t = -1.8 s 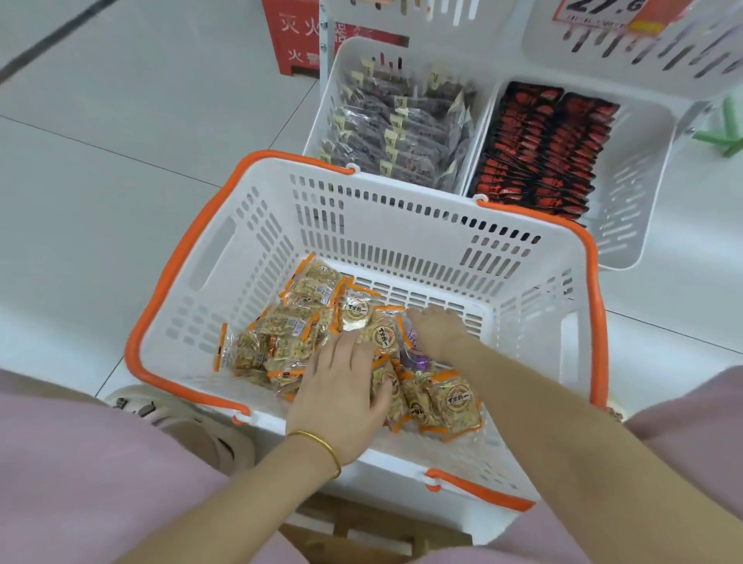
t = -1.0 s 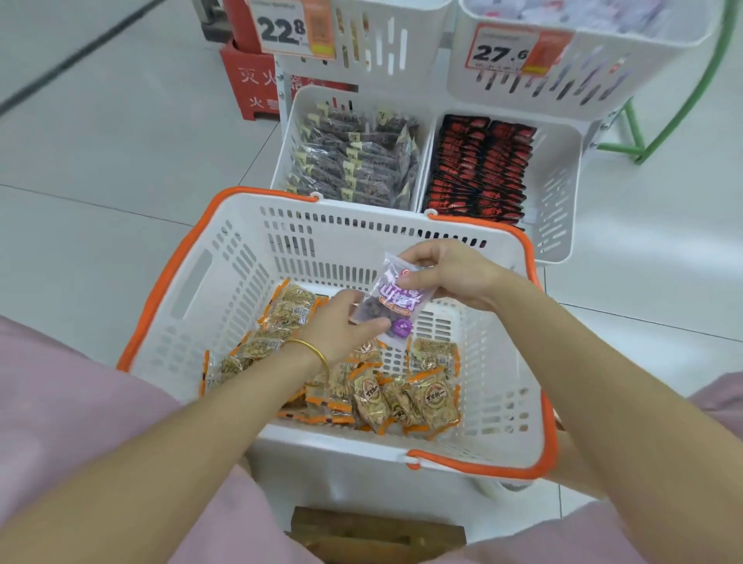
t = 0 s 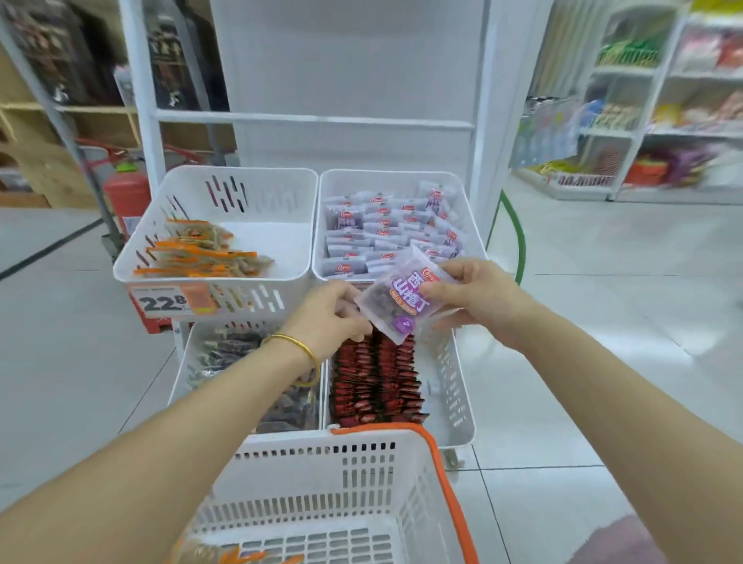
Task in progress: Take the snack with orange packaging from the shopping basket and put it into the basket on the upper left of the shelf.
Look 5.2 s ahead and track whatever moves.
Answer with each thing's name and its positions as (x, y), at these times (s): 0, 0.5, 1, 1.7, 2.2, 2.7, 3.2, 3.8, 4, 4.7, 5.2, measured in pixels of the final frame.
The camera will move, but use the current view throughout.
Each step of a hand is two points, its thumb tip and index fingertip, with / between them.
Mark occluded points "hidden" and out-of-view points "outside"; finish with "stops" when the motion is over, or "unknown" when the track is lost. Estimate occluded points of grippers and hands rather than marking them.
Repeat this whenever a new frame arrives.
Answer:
purple and white snack packet: (404, 294) (428, 222) (368, 164) (349, 183) (340, 194) (342, 186) hidden hidden hidden hidden hidden
white shopping basket with orange handles: (331, 512) (331, 512) hidden hidden hidden hidden outside outside outside outside outside
left hand: (366, 323)/(365, 308) (352, 256)/(354, 245) (352, 215)/(348, 191) (343, 216)/(350, 193) (338, 213)/(345, 195) (320, 216)/(333, 201) outside outside outside outside outside
right hand: (418, 290)/(415, 287) (432, 216)/(443, 211) (375, 161)/(379, 154) (354, 177)/(356, 171) (349, 188)/(340, 183) (374, 196)/(356, 179) (320, 483)/(303, 437) (230, 495)/(222, 456) (192, 527)/(183, 481) (133, 535)/(144, 477) outside/(63, 559)

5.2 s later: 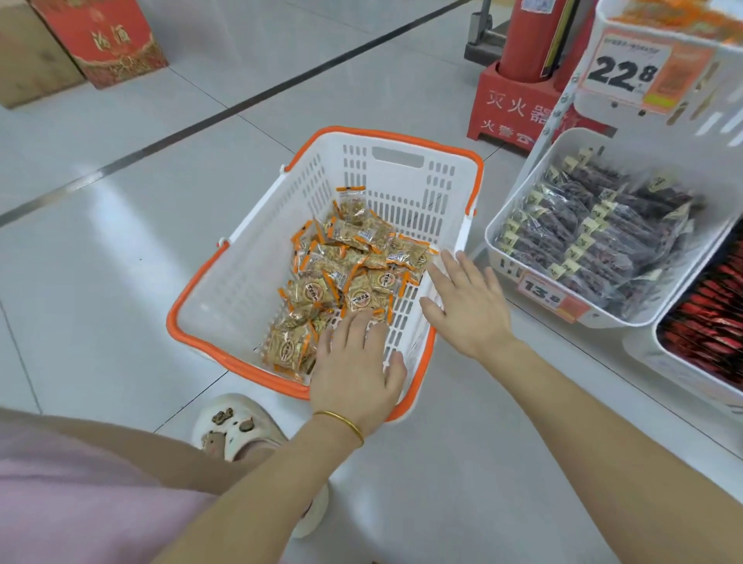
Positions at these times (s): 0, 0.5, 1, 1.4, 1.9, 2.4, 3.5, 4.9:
white shopping basket with orange handles: (337, 267) (382, 207) (406, 195) (398, 199) (404, 204) (401, 215) stops
orange-edged snack packet: hidden hidden hidden hidden hidden (377, 227) (367, 224) (504, 146)
orange-edged snack packet: hidden hidden hidden hidden hidden (402, 291) (393, 289) (527, 114)
left hand: (396, 355)/(384, 336) (436, 272)/(423, 264) (467, 247)/(463, 236) (422, 248)/(418, 238) (449, 258)/(442, 257) (394, 230)/(399, 223) (360, 221)/(371, 209) (505, 154)/(505, 157)
right hand: (421, 293)/(431, 262) (457, 223)/(469, 196) (510, 227)/(518, 201) (483, 222)/(509, 196) (500, 217)/(493, 173) (465, 220)/(455, 202) (379, 301)/(385, 294) (548, 88)/(550, 93)

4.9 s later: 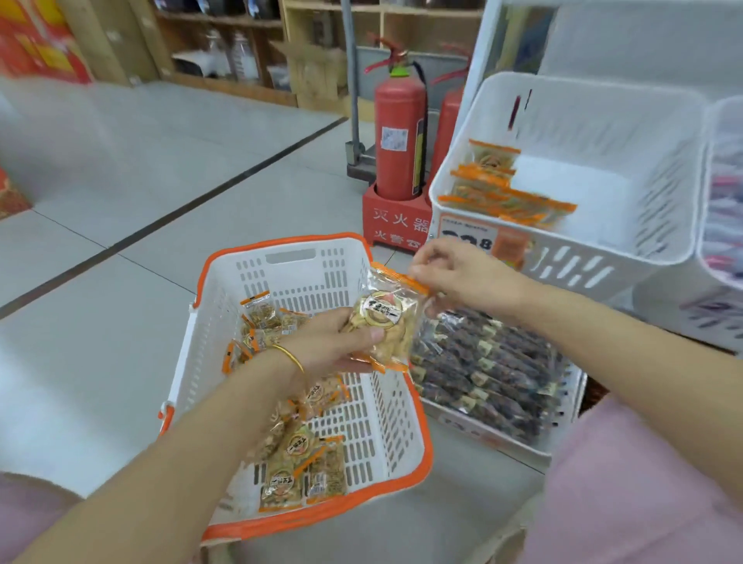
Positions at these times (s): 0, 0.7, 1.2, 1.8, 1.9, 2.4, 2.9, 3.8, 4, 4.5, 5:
orange-edged snack packet: (381, 326) (429, 200) (398, 178) (525, 209) (558, 191) (627, 110) (552, 156) (543, 149) (550, 136) (530, 131) (530, 131)
orange-edged snack packet: (389, 314) (455, 233) (475, 244) (518, 232) (543, 218) (606, 135) (537, 184) (530, 175) (533, 171) (530, 175) hidden
left hand: (383, 333)/(386, 328) (425, 219)/(429, 225) (397, 203)/(402, 188) (528, 241)/(513, 233) (551, 246)/(534, 223) (519, 173)/(515, 136) (508, 183)/(520, 163) (493, 180)/(505, 165) (493, 180)/(505, 166) (488, 179)/(502, 169) (429, 188)/(443, 175)
right hand: (406, 273)/(410, 274) (440, 242)/(449, 212) (486, 249)/(465, 205) (509, 196)/(541, 165) (542, 170)/(576, 139) (593, 143)/(617, 109) (551, 183)/(532, 174) (526, 194)/(530, 156) (538, 179)/(521, 163) (528, 185)/(535, 161) (507, 155)/(514, 123)

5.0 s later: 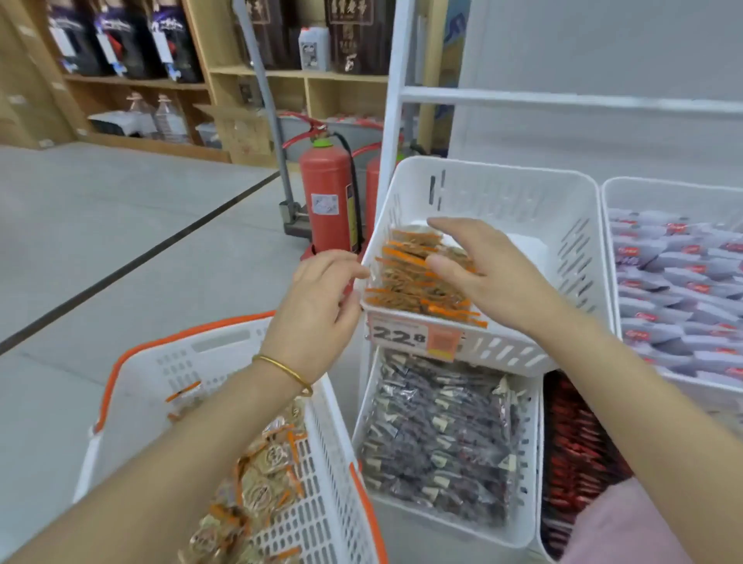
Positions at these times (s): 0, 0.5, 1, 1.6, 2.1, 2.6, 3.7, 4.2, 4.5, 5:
white shopping basket with orange handles: (232, 454) (232, 454) outside (179, 563) (203, 547) stops
orange-edged snack packet: hidden (218, 465) (218, 465) (218, 465) (238, 467) (244, 462) (266, 379) (320, 365) (449, 235) (451, 234)
orange-edged snack packet: hidden (211, 509) (211, 509) (211, 509) (224, 479) (202, 513) (296, 406) (316, 371) (456, 232) (457, 229)
left hand: (348, 293)/(363, 277) (192, 480)/(210, 460) (183, 533)/(203, 509) (270, 499)/(244, 442) (236, 477)/(251, 452) (266, 419)/(267, 375) (270, 392)/(258, 376) (326, 385)/(317, 342) (429, 269)/(405, 220) (429, 267)/(422, 244)
right hand: (424, 256)/(428, 219) (265, 554)/(265, 504) outside/(291, 531) (283, 531)/(284, 491) (283, 527)/(290, 485) (273, 440)/(291, 422) (322, 383)/(325, 371) (329, 355)/(366, 334) (451, 223)/(453, 218) (460, 234)/(450, 232)

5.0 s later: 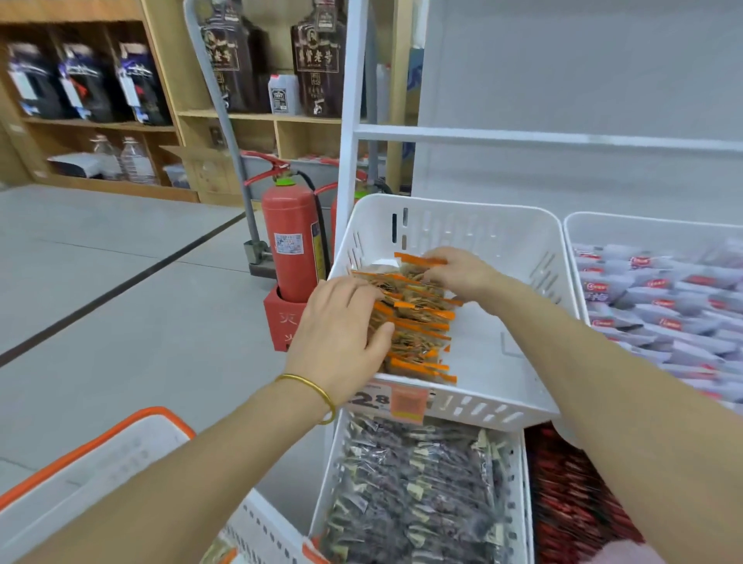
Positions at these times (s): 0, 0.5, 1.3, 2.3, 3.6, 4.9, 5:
orange-edged snack packet: (416, 273) (412, 301) (412, 301) (412, 301) hidden hidden hidden
orange-edged snack packet: (421, 269) (414, 296) (414, 296) (414, 296) hidden hidden hidden
orange-edged snack packet: hidden hidden hidden (180, 517) (386, 311) (364, 273) (363, 271)
orange-edged snack packet: outside outside outside (275, 522) (396, 306) (365, 269) (364, 267)
left hand: (390, 313)/(383, 288) (180, 542)/(213, 481) outside (173, 511)/(153, 517) (370, 319)/(339, 285) (255, 422)/(266, 373) (163, 547)/(190, 472)
right hand: (425, 273)/(415, 271) (306, 364)/(288, 315) outside (297, 468)/(293, 481) (397, 310)/(403, 289) (329, 299)/(307, 263) (228, 428)/(200, 390)

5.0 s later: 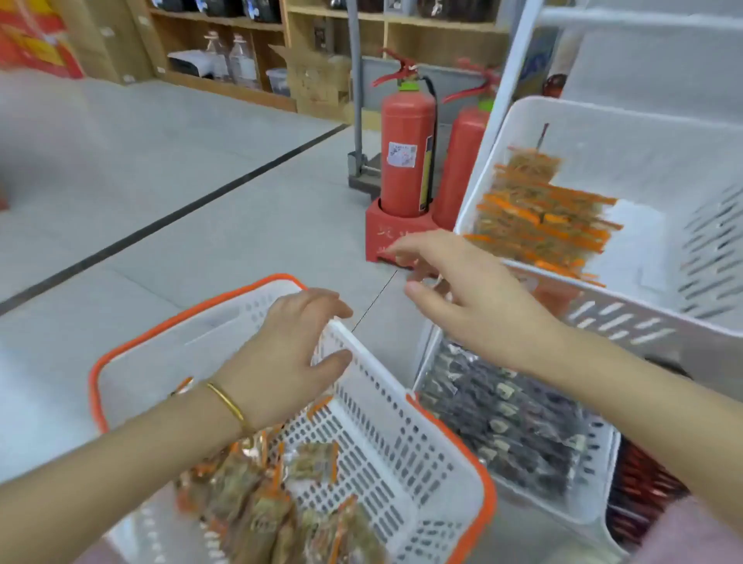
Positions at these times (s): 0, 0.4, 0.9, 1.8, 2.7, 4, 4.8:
orange-edged snack packet: hidden (231, 421) (226, 413) (232, 407) (328, 385) (577, 179) (587, 186)
orange-edged snack packet: (300, 395) (300, 395) (300, 395) (309, 419) (363, 376) (584, 174) (595, 180)
left hand: (357, 352)/(356, 315) (242, 411)/(248, 377) (238, 404)/(243, 379) (243, 405)/(248, 381) (324, 347)/(341, 352) (562, 219)/(548, 181) (387, 318)/(387, 283)
right hand: (407, 280)/(384, 246) (312, 476)/(313, 442) (313, 481)/(308, 455) (299, 447)/(305, 434) (356, 374)/(355, 346) (583, 176)/(579, 164) (473, 227)/(460, 193)

